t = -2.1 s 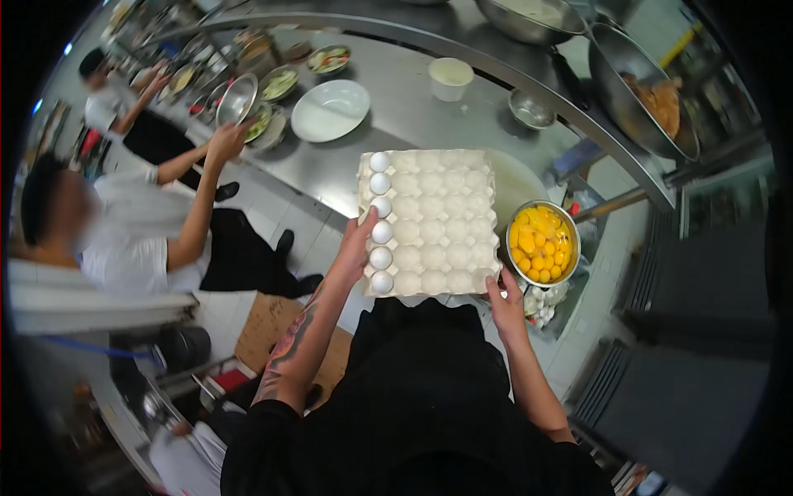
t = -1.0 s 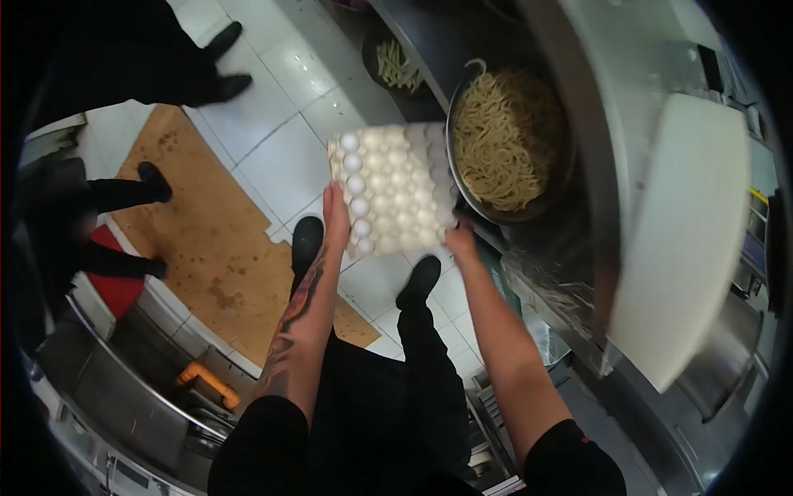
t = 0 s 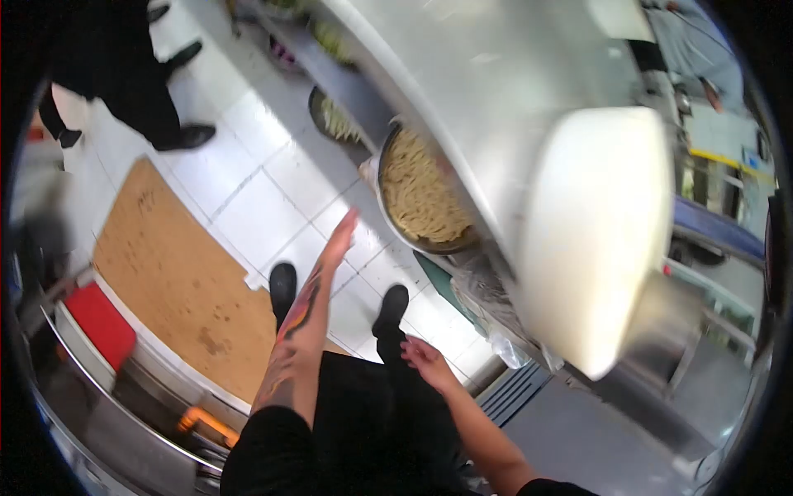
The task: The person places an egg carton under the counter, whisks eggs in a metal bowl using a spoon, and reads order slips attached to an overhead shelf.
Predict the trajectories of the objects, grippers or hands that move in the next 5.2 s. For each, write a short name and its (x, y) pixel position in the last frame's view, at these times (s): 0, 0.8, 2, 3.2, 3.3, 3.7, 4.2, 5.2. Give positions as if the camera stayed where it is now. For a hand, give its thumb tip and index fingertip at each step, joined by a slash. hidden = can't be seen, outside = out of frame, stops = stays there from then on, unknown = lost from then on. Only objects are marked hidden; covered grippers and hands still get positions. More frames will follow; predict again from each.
metal bowl of eggs: (669, 325) (658, 315) outside outside outside outside outside outside
metal spoon: hidden hidden hidden hidden hidden (685, 66) (621, 10) (615, 31)
left hand: (354, 214)/(353, 205) (118, 316)/(124, 305) unknown
right hand: (409, 346)/(406, 334) (664, 372)/(657, 356) (599, 27)/(602, 40) unknown

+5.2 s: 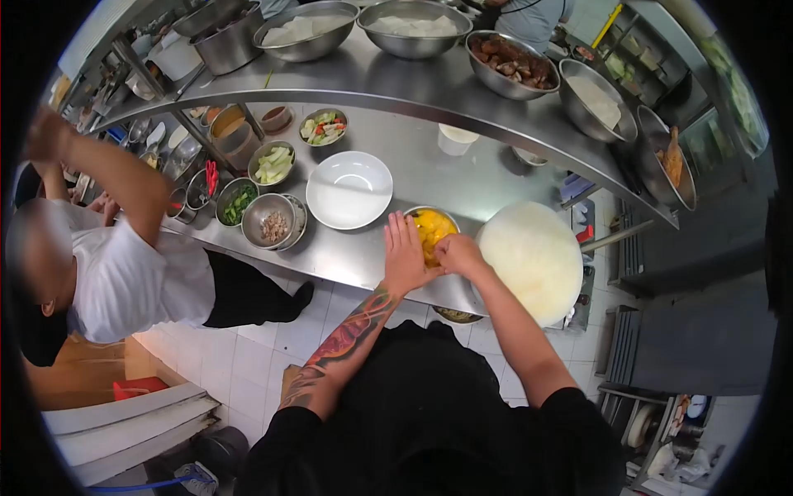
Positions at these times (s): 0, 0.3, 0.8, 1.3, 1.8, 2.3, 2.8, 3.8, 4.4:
left hand: (447, 266)/(407, 214) (446, 266)/(410, 215) (449, 264)/(414, 213) (450, 264)/(416, 212) (450, 266)/(416, 213) (450, 267)/(421, 215) (453, 273)/(425, 218) stops
right hand: (444, 242)/(444, 243) (445, 244)/(446, 244) (447, 252)/(446, 253) (449, 247)/(449, 247) (453, 237)/(454, 238) (443, 261)/(442, 261) (451, 252)/(451, 251) (452, 254)/(453, 252) (448, 262)/(446, 261)

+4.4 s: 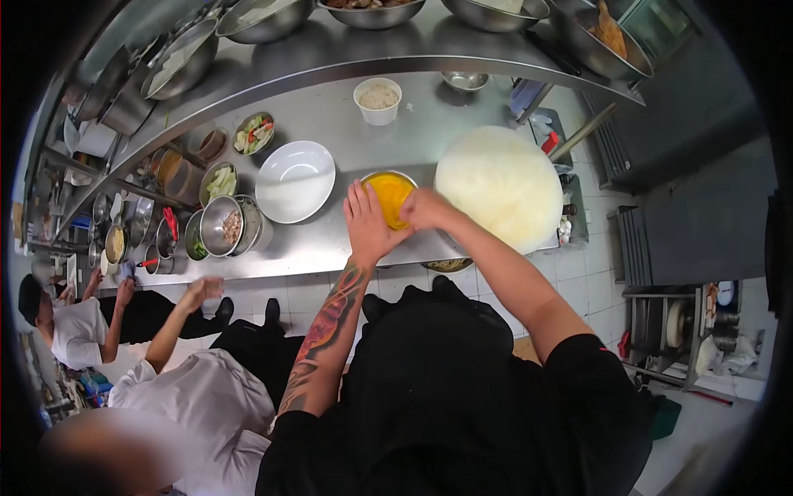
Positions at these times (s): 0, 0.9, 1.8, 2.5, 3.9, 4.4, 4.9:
metal bowl of eggs: (388, 201) (397, 208) (403, 209) (409, 216) hidden (401, 213) (402, 211)
left hand: (414, 225)/(367, 182) (428, 234)/(382, 189) (427, 237)/(392, 200) (439, 235)/(392, 199) unknown
right hand: (408, 216)/(406, 215) (417, 201)/(416, 204) (426, 238)/(427, 229) (426, 212)/(426, 209) (431, 221)/(430, 216) (427, 219)/(426, 215) (435, 228)/(433, 223)

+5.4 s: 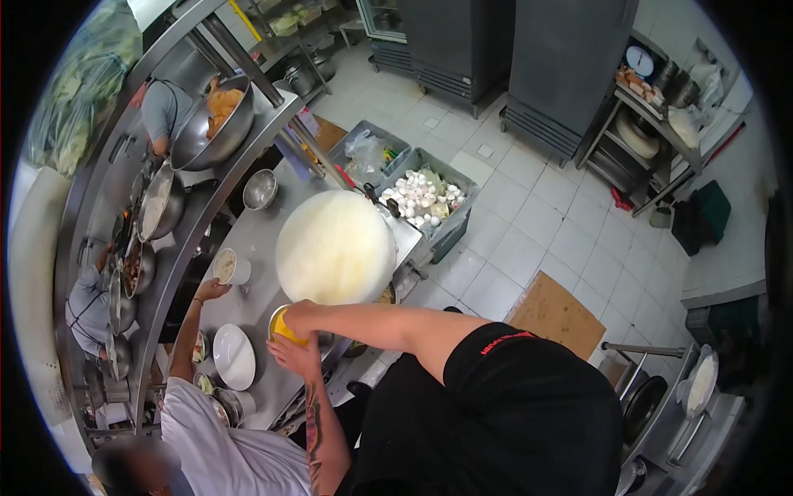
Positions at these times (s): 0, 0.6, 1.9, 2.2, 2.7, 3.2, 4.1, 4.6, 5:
metal spoon: hidden hidden (281, 321) (283, 312) (295, 312) (291, 311) (292, 318) (292, 326) (290, 327)
stacked metal bowls with chopped meat on a white tub: (228, 407) (228, 407) (228, 407) (228, 407) (228, 407) (240, 422) (217, 379) hidden hidden
left hand: (314, 326)/(272, 331) (313, 327)/(272, 332) (301, 331)/(254, 331) (259, 364)/(258, 370) (250, 417)/(243, 415) (243, 427)/(248, 423) (224, 394)/(230, 389) (192, 308)/(194, 304) (199, 298)/(203, 294)
right hand: (303, 329)/(299, 324) (307, 327)/(302, 323) (278, 315)/(282, 316) (278, 306)/(283, 306) (292, 308)/(296, 305) (289, 307)/(292, 306) (293, 314)/(298, 312) (293, 322)/(298, 322) (290, 323)/(297, 323)

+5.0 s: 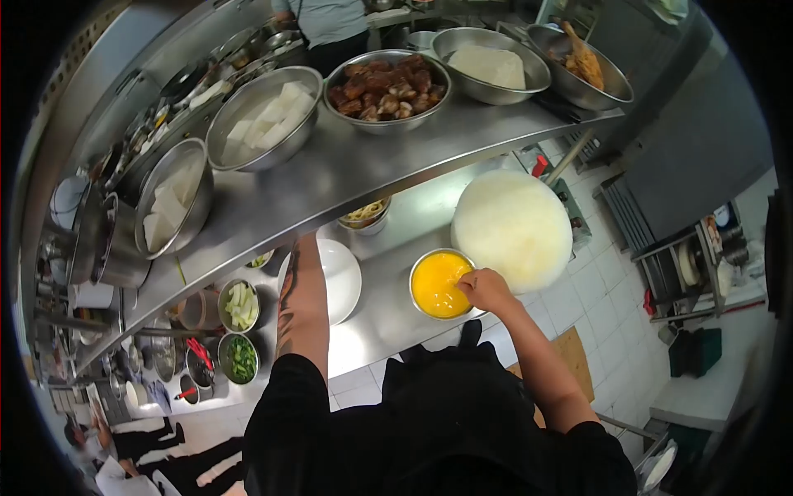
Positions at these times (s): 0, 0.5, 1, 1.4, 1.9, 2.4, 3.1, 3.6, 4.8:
left hand: (306, 191)/(307, 189) (337, 209)/(338, 207) (363, 253)/(363, 256) (388, 406)/(377, 410) (400, 348)/(393, 350) (478, 312)/(428, 276) (477, 299)/(424, 268) (476, 298)/(425, 268) (189, 370)/(183, 367)
right hand: (462, 283)/(466, 286) (467, 276)/(466, 280) (465, 279)/(466, 281) (465, 269)/(465, 270) (466, 286)/(468, 287) (465, 279)/(464, 280) (458, 275)/(459, 275) (462, 266)/(461, 266) (459, 277)/(462, 274)

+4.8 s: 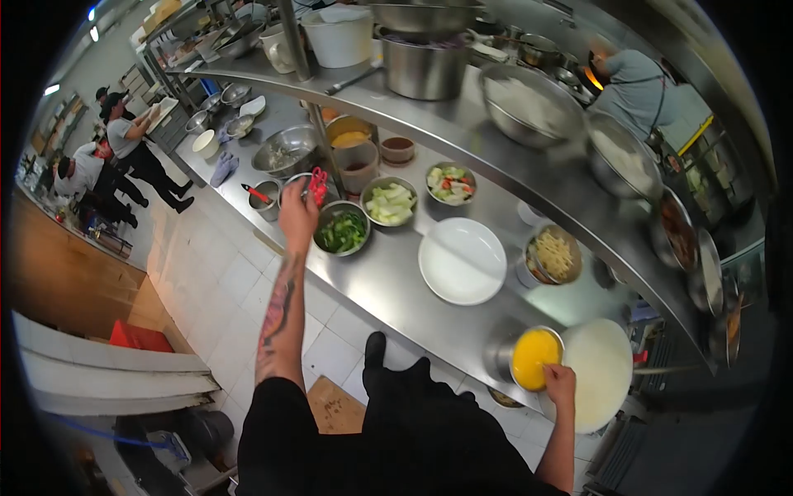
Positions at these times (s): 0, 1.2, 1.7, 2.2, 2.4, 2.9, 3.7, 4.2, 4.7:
left hand: (311, 187)/(307, 179) (300, 220)/(301, 214) (540, 390)/(535, 340) (544, 386)/(542, 334) (542, 387)/(541, 335) stops

